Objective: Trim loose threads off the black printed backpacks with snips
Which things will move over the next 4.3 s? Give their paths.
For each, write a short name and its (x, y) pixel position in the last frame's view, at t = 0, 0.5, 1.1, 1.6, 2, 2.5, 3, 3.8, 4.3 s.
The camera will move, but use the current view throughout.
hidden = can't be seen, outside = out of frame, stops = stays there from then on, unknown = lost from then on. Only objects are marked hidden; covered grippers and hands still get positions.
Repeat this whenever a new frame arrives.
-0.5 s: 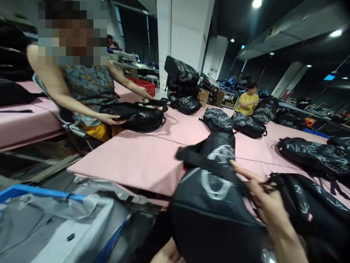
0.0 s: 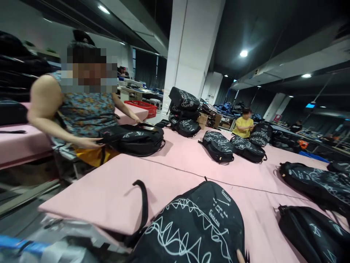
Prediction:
black printed backpack: (195, 178) (182, 145) (181, 142) stops
black smartphone: hidden hidden hidden hidden (132, 242) (132, 242) (138, 250) outside outside

